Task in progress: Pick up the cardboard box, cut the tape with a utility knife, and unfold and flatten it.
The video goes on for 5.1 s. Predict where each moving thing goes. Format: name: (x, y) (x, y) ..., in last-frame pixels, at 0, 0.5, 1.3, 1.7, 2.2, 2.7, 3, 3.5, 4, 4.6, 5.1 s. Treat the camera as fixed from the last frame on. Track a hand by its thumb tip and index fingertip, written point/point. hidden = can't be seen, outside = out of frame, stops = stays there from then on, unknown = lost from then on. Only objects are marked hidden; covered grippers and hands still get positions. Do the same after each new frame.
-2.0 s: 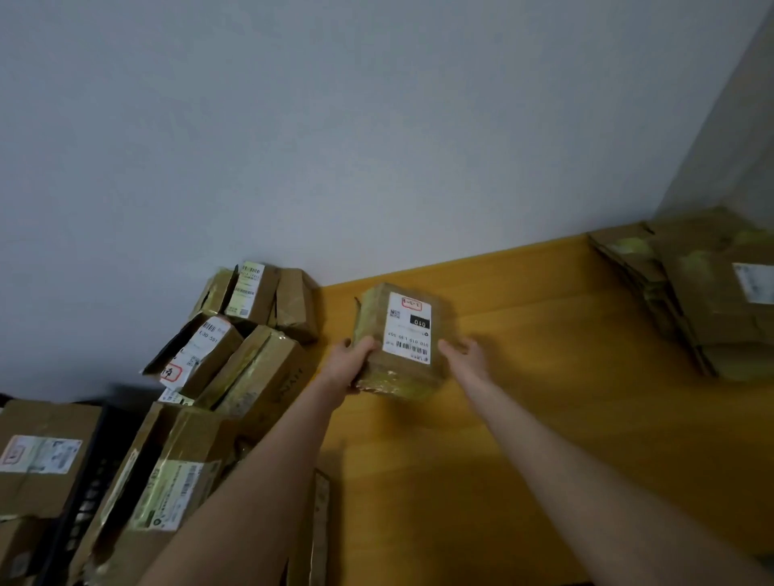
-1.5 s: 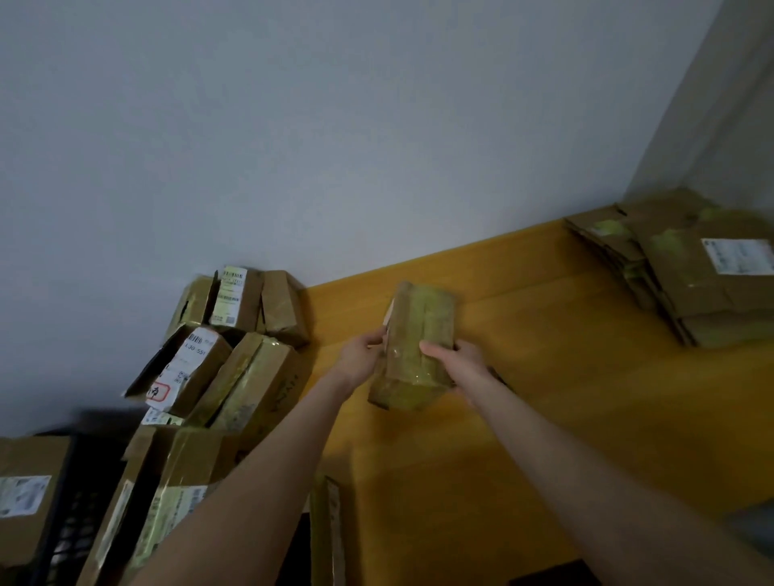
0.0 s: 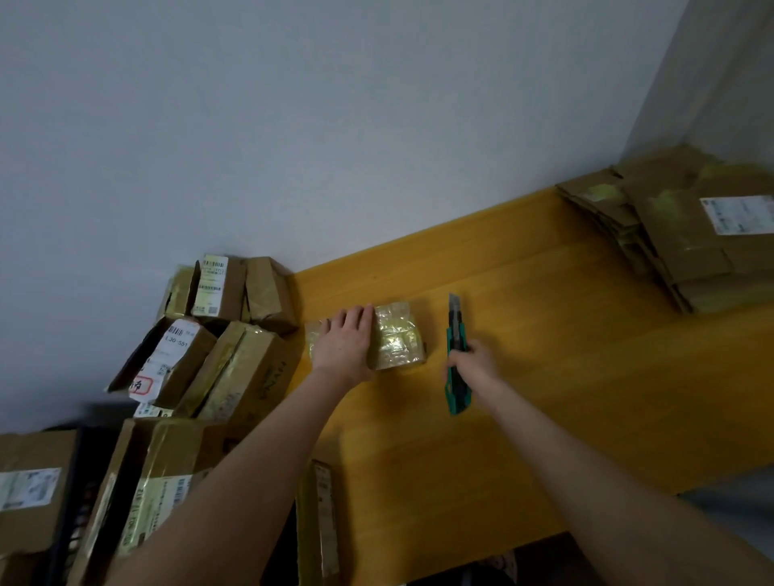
small taped cardboard box: (369, 337) (369, 338) (368, 339) (367, 339) (370, 337) (372, 341) (379, 359) stops
green and black utility knife: (457, 356) (448, 339) (462, 354) (449, 338) (462, 371) (423, 344) (414, 336) (413, 326) (402, 362) (400, 372) (409, 394)
left hand: (375, 371)/(368, 300) (373, 377)/(364, 302) (375, 376)/(366, 302) (376, 376)/(366, 302) (377, 373)/(368, 300) (396, 352)/(339, 300) (360, 327)/(345, 320) (366, 318)/(352, 299) (365, 321)/(351, 303) (366, 321)/(352, 304) (373, 321)/(360, 306)
right hand: (449, 360)/(450, 348) (451, 339)/(446, 318) (458, 344)/(445, 322) (455, 338)/(445, 316) (464, 366)/(452, 341) (416, 338)/(422, 326) (408, 332)/(414, 313) (409, 319)/(416, 296) (399, 341)/(404, 329) (397, 364)/(402, 319) (397, 372)/(414, 372)

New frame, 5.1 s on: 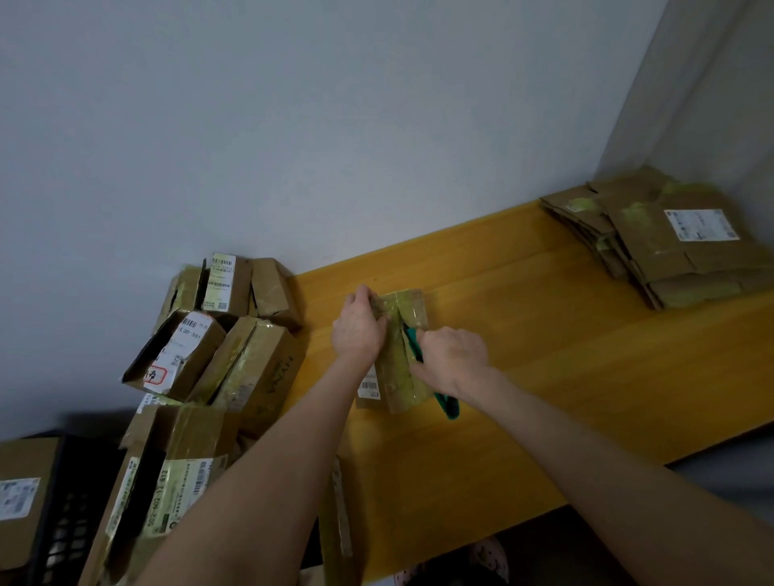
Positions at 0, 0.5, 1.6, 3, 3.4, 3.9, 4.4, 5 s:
small taped cardboard box: (393, 350) (380, 346) (358, 349) (366, 333) (366, 333) (364, 332) (362, 328) (372, 342)
green and black utility knife: (429, 370) (435, 400) (404, 361) (455, 346) (455, 354) (455, 369) (471, 360) (454, 364)
left hand: (386, 311)/(374, 298) (359, 310)/(347, 301) (316, 321)/(307, 309) (382, 363)/(380, 297) (382, 365)/(380, 297) (383, 365)/(380, 298) (397, 351)/(371, 296) (377, 343)/(341, 332)
right hand: (413, 355)/(428, 355) (410, 393)/(417, 375) (406, 355)/(412, 362) (442, 339)/(444, 325) (440, 353)/(436, 331) (442, 366)/(438, 356) (456, 355)/(450, 343) (455, 376)/(463, 356)

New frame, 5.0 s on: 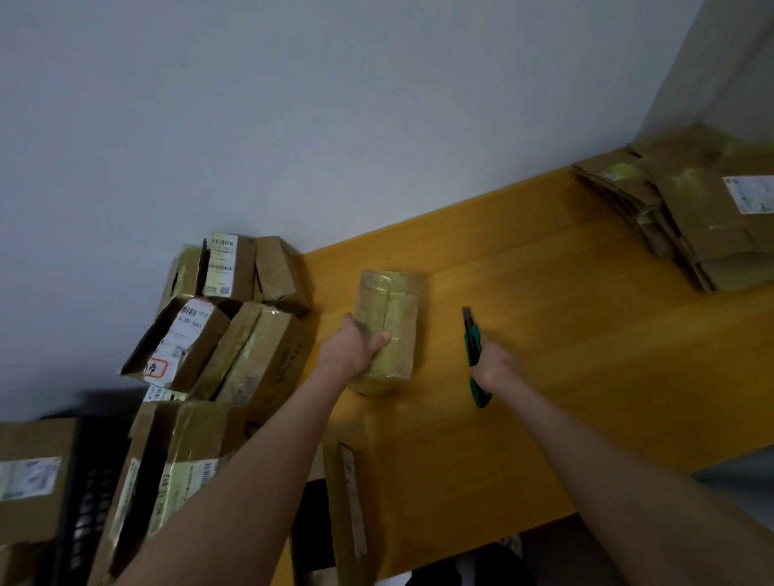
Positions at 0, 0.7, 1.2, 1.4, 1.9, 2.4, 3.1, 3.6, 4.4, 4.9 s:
small taped cardboard box: (385, 330) (400, 337) (392, 344) (391, 340) (421, 290) (424, 293) (394, 326) (394, 319) (395, 323) (389, 324)
green and black utility knife: (475, 356) (485, 361) (485, 361) (485, 361) (485, 361) (485, 361) (474, 349) (467, 342) (473, 344) (474, 371)
left hand: (390, 332)/(351, 319) (402, 344)/(359, 309) (384, 322)/(369, 324) (376, 319)/(366, 323) (397, 313)/(370, 302) (369, 303)/(373, 315) (372, 332)/(355, 285) (382, 324)/(383, 322) (396, 312)/(403, 311) (404, 325)/(406, 320)
right hand: (475, 366)/(483, 343) (402, 339)/(414, 342) (409, 336)/(423, 348) (416, 330)/(428, 344) (434, 296)/(444, 308) (447, 291)/(455, 306) (423, 327)/(417, 304) (471, 355)/(486, 347) (464, 348)/(463, 325) (467, 370)/(462, 331)

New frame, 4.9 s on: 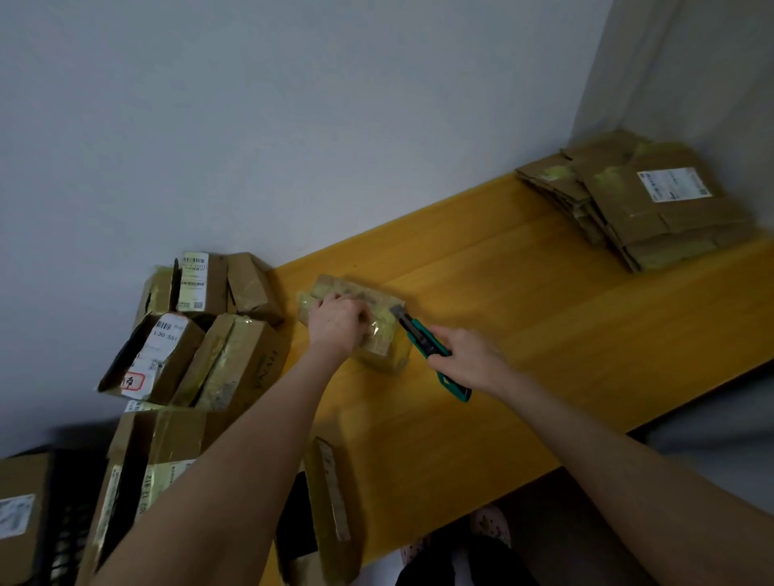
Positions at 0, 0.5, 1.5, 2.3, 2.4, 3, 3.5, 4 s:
small taped cardboard box: (356, 321) (357, 321) (350, 321) (347, 294) (352, 280) (356, 277) (347, 310) (358, 305)
green and black utility knife: (432, 353) (434, 350) (423, 328) (442, 362) stops
left hand: (369, 321)/(371, 316) (365, 316)/(368, 314) (354, 313)/(344, 312) (309, 300)/(318, 300) (309, 276)/(320, 283) (311, 245)/(318, 251) (345, 263)/(354, 256) (350, 326)/(356, 295)
right hand: (427, 355)/(422, 321) (431, 349)/(423, 320) (424, 322)/(422, 318) (354, 291)/(394, 256) (356, 289)/(402, 245) (389, 253)/(391, 254) (374, 277)/(370, 279) (412, 277)/(410, 294)

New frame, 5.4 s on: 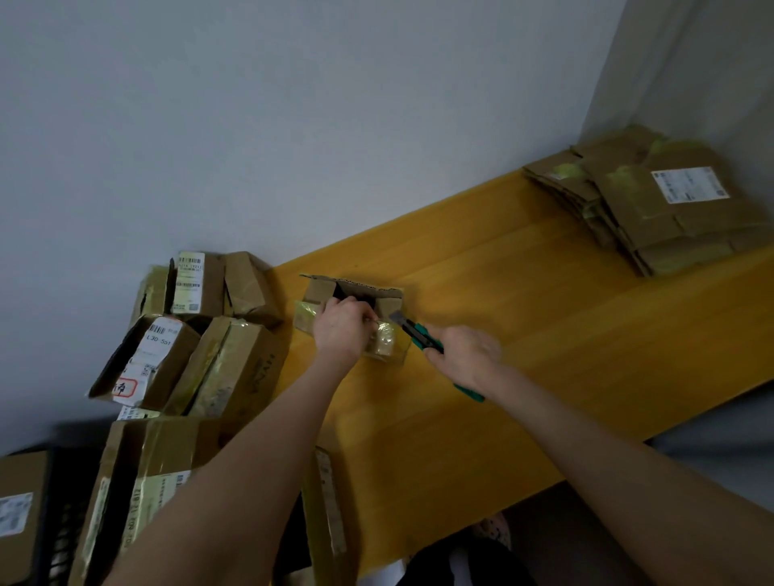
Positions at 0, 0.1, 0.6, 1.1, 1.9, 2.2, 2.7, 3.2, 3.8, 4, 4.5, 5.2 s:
small taped cardboard box: (353, 317) (352, 317) (352, 316) (352, 319) (349, 319) (350, 320) (328, 321) (337, 278) (343, 295) (332, 266) (352, 262) (344, 290)
green and black utility knife: (435, 350) (437, 357) (429, 354) (427, 351) (434, 377) (425, 383) stops
left hand: (371, 317)/(375, 315) (372, 317)/(374, 315) (369, 315)/(376, 318) (367, 323)/(373, 324) (364, 315)/(357, 310) (347, 310)/(288, 312) (331, 312)/(284, 329) (277, 253)/(289, 265) (311, 250)/(310, 267) (277, 263)/(216, 249) (275, 277)/(285, 280) (296, 294)/(266, 247)
right hand: (427, 342)/(426, 330) (426, 345)/(426, 336) (419, 340)/(421, 336) (419, 343)/(422, 343) (425, 376)/(437, 368) (408, 297)/(424, 292) (353, 284)/(351, 296) (404, 252)/(408, 223) (391, 222)/(391, 228) (403, 224)/(401, 248) (433, 232)/(427, 230) (392, 263)/(410, 251)

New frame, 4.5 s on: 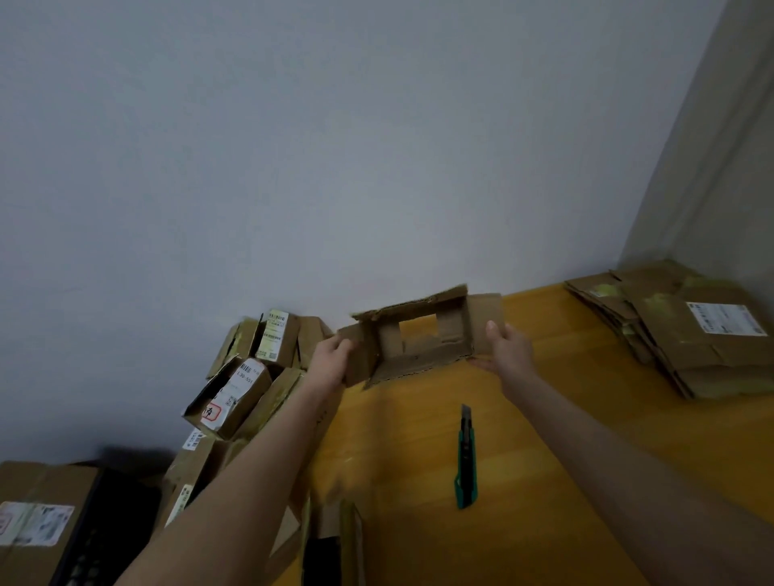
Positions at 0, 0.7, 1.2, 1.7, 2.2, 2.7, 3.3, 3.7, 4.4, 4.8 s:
small taped cardboard box: (418, 337) (408, 359) (416, 362) (434, 348) (419, 360) (430, 356) (413, 356) (374, 407) (436, 434) (433, 442)
left hand: (356, 339)/(361, 343) (372, 355)/(352, 315) (389, 344)/(384, 328) (398, 368)/(420, 359) (404, 351)/(382, 353) (372, 341)/(382, 345) (362, 349)/(341, 351) (343, 385)/(327, 371) (410, 426)/(391, 391) (427, 429)/(416, 401)
right hand: (488, 324)/(482, 322) (453, 343)/(464, 337) (481, 320)/(458, 336) (449, 357)/(464, 359) (472, 345)/(470, 341) (486, 346)/(484, 339) (471, 365)/(473, 363) (460, 383)/(467, 375) (440, 423)/(449, 386) (431, 432)/(438, 398)

